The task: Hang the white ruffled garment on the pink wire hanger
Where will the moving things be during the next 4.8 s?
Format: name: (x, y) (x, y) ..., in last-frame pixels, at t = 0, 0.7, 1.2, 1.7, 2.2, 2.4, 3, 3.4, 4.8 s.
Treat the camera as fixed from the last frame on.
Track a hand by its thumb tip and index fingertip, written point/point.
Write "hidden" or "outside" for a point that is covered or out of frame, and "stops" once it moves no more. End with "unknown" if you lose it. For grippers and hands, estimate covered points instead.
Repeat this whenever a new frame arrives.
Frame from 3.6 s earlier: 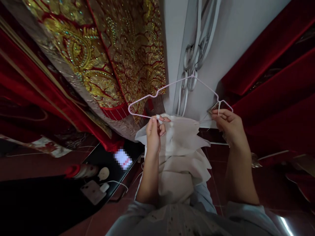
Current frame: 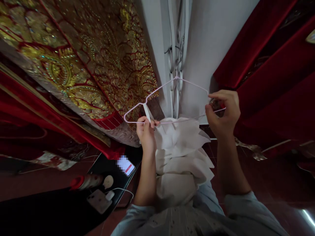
left hand: (148, 117)/(147, 120) (158, 124)/(157, 124) (156, 129)/(160, 133) (139, 123)/(143, 121) (156, 120)/(154, 127) (156, 120)/(154, 128) (151, 120)/(151, 128) (148, 121)/(149, 129) (155, 124)/(155, 125)
right hand: (208, 104)/(208, 98) (175, 133)/(173, 125) (176, 132)/(174, 124) (176, 136)/(174, 126) (188, 125)/(188, 115) (203, 113)/(205, 104) (201, 107)/(203, 108) (217, 96)/(219, 109) (189, 118)/(185, 119)

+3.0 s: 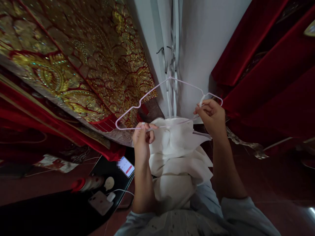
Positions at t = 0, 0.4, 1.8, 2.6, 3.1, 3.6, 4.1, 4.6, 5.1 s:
pink wire hanger: (170, 103) (168, 104) (173, 102) (177, 101) (174, 103) (169, 103) (172, 102) (169, 102) (169, 103)
white ruffled garment: (177, 161) (172, 162) (175, 163) (168, 162) (172, 162) (172, 159) (174, 162) (177, 159) (174, 161)
left hand: (145, 123)/(147, 130) (142, 123)/(145, 131) (150, 126)/(151, 127) (113, 124)/(107, 118) (143, 112)/(143, 112) (145, 118)/(119, 105) (143, 121)/(146, 122) (142, 120)/(144, 122) (143, 121)/(147, 124)
right hand: (196, 107)/(198, 108) (212, 96)/(215, 109) (185, 119)/(182, 119) (184, 123)/(182, 115) (183, 124)/(181, 116) (180, 126)/(178, 118) (186, 122)/(187, 111) (213, 101)/(217, 95) (181, 129)/(180, 121)

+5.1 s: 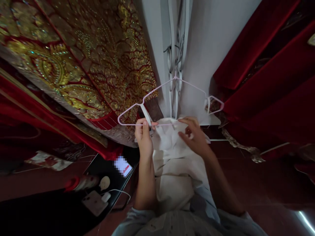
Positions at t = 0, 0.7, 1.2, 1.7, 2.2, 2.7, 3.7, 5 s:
pink wire hanger: (173, 102) (178, 101) (174, 101) (173, 101) (175, 101) (176, 101) (176, 101) (181, 102)
left hand: (146, 120)/(149, 123) (106, 118)/(111, 112) (142, 121)/(145, 125) (139, 121)/(143, 127) (141, 121)/(144, 127) (146, 121)/(148, 124) (131, 107)/(126, 108) (146, 119)/(148, 121)
right hand: (184, 130)/(183, 122) (185, 127)/(183, 121) (199, 125)/(204, 120) (202, 123)/(202, 126) (232, 102)/(236, 94) (186, 126)/(189, 115) (182, 130)/(189, 118) (223, 110)/(236, 102)

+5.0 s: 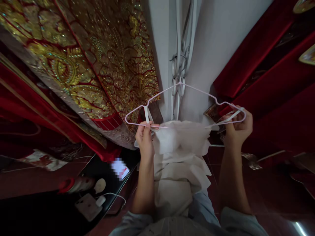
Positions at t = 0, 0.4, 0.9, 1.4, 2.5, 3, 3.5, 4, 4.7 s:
pink wire hanger: (183, 107) (177, 105) stops
left hand: (149, 122)/(150, 123) (144, 119)/(145, 120) (147, 119)/(147, 121) (149, 121)/(150, 123) (117, 120)/(119, 113) (147, 121)/(147, 131) (148, 124)/(149, 133) (151, 126)/(149, 127) (148, 124)/(146, 126)
right hand: (222, 117)/(235, 110) (227, 125)/(242, 117) (205, 115)/(208, 107) (203, 117)/(206, 103) (176, 138)/(172, 127) (189, 134)/(187, 125) (198, 129)/(201, 127) (200, 125)/(203, 125) (216, 115)/(226, 98)

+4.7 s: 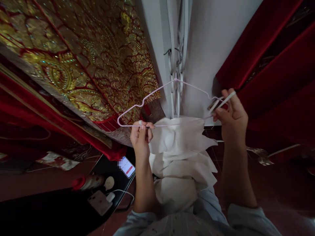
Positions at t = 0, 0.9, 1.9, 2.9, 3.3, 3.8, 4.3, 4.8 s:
left hand: (146, 124)/(145, 126) (131, 126)/(128, 124) (136, 108)/(130, 108) (149, 122)/(149, 122) (150, 122)/(150, 122) (157, 130)/(159, 131) (135, 124)/(134, 120) (144, 124)/(147, 128)
right hand: (217, 110)/(227, 91) (180, 133)/(181, 121) (185, 134)/(188, 124) (208, 108)/(216, 104) (200, 116)/(198, 105) (180, 131)/(178, 125) (179, 133)/(176, 125) (207, 116)/(202, 113)

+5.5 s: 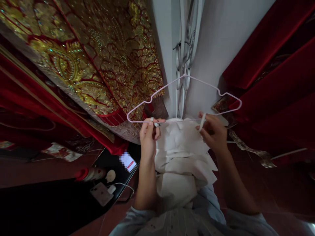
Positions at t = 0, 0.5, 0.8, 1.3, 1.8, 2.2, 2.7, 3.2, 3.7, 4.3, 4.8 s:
white ruffled garment: (182, 161) (177, 160) (178, 160) (179, 160) (180, 161) (178, 161) (176, 160) (178, 161) (181, 162) (183, 162) (178, 160)
left hand: (153, 121)/(155, 123) (147, 118)/(141, 108) (142, 107)/(142, 111) (147, 116)/(150, 119) (147, 116)/(150, 117) (151, 121)/(154, 123) (121, 120)/(115, 112) (149, 119)/(151, 125) (147, 117)/(150, 124) (153, 119)/(156, 123) (126, 117)/(125, 114)
right hand: (198, 127)/(201, 117) (196, 126)/(198, 114) (195, 129)/(197, 117) (225, 117)/(231, 110) (223, 104)/(229, 101) (184, 132)/(183, 124) (185, 131)/(184, 124) (197, 129)/(201, 118) (218, 109)/(217, 99) (199, 125)/(196, 120) (201, 127)/(194, 127)

